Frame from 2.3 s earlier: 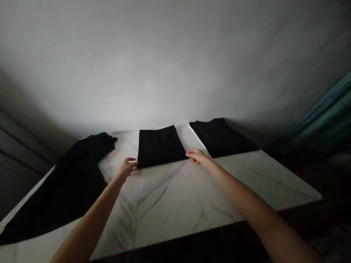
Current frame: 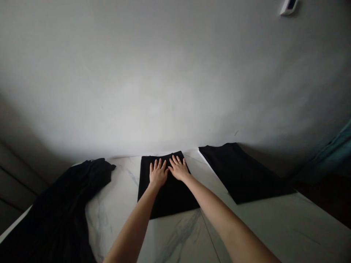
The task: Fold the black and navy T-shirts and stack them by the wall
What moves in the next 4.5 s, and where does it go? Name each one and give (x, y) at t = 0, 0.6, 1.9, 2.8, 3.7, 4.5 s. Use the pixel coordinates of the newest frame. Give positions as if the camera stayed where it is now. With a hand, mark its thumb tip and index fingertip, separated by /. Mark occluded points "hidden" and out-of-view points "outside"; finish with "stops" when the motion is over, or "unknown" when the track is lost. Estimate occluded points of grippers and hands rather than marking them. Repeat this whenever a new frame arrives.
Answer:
folded black T-shirt: (166, 183) (166, 183) (166, 183) (166, 183) (167, 187) (188, 249)
left hand: (167, 170)/(165, 162) (157, 162)/(150, 156) (162, 195)/(161, 182) (152, 207)/(147, 193) (138, 216)/(136, 224) outside
right hand: (169, 167)/(169, 160) (169, 159)/(173, 153) (165, 194)/(163, 183) (183, 200)/(188, 185) (200, 200)/(207, 212) (235, 248)/(239, 247)

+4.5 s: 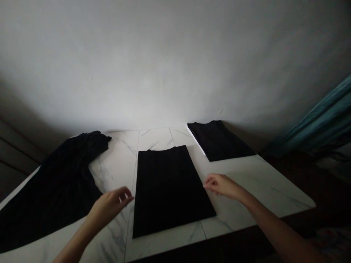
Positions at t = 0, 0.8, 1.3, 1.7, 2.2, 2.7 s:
folded black T-shirt: (169, 186) (168, 186) (202, 176) (258, 154) (213, 144) (211, 146)
left hand: (134, 195)/(131, 198) (150, 156)/(145, 154) (190, 146)/(183, 148) (240, 129)/(230, 134) (198, 123)/(195, 123) (190, 126)/(190, 127)
right hand: (202, 185)/(205, 185) (179, 151)/(180, 149) (229, 149)/(225, 150) (276, 128)/(277, 128) (218, 122)/(218, 122) (216, 122)/(216, 123)

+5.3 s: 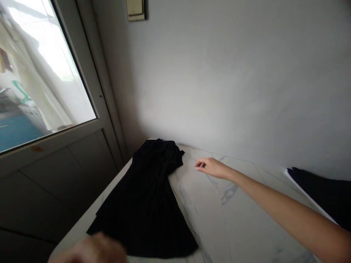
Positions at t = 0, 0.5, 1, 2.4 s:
black short-sleeved T-shirt: (147, 201) (152, 192) (152, 192) (264, 257)
right hand: (197, 168)/(196, 168) (174, 147)/(172, 144) (175, 141)/(174, 142) outside

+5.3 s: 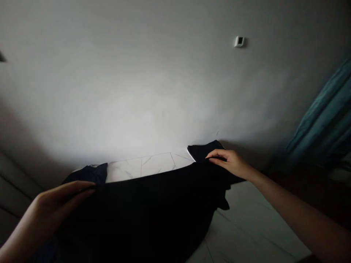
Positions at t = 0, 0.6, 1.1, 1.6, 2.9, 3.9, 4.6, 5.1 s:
black short-sleeved T-shirt: (154, 219) (174, 152) (182, 146) (161, 180) (162, 197) (164, 210) (165, 210) (166, 215)
left hand: (89, 192)/(90, 192) (111, 108)/(104, 107) (106, 129)/(102, 127) (87, 98)/(87, 114) (134, 162)/(135, 159) (120, 232)/(115, 223) outside outside
right hand: (208, 159)/(206, 158) (217, 86)/(216, 84) (237, 86)/(231, 89) (209, 106)/(208, 109) (176, 155)/(176, 153) (200, 203)/(201, 193) (222, 228)/(221, 224) (228, 242)/(219, 233)

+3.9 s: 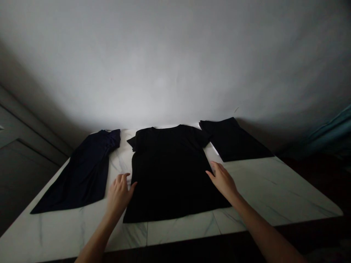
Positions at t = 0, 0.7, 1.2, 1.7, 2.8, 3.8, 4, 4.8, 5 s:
left hand: (135, 181)/(131, 175) (127, 206)/(125, 204) (122, 219)/(127, 214) (169, 159)/(169, 150) (158, 148)/(161, 141) (163, 148)/(162, 141) (155, 155)/(156, 147) (157, 174)/(160, 164) (156, 174)/(158, 165)
right hand: (207, 170)/(208, 162) (226, 190)/(224, 187) (227, 200)/(220, 194) (169, 154)/(170, 146) (169, 155)/(171, 147) (169, 155)/(171, 147) (169, 155)/(171, 147) (187, 150)/(189, 143) (182, 154)/(186, 147)

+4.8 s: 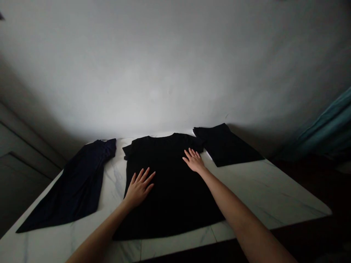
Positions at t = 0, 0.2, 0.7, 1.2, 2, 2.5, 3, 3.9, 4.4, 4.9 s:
left hand: (153, 183)/(156, 172) (152, 183)/(154, 174) (142, 199)/(145, 184) (157, 206)/(159, 189) (125, 219)/(122, 217) (123, 226)/(125, 222) (173, 167)/(175, 157) stops
right hand: (182, 157)/(184, 150) (177, 161)/(181, 154) (183, 182)/(185, 170) (167, 202)/(168, 184) (221, 201)/(218, 196) (221, 206)/(215, 201) (177, 182)/(177, 168) (185, 165)/(188, 156) (171, 143)/(171, 137) (157, 144)/(156, 139)

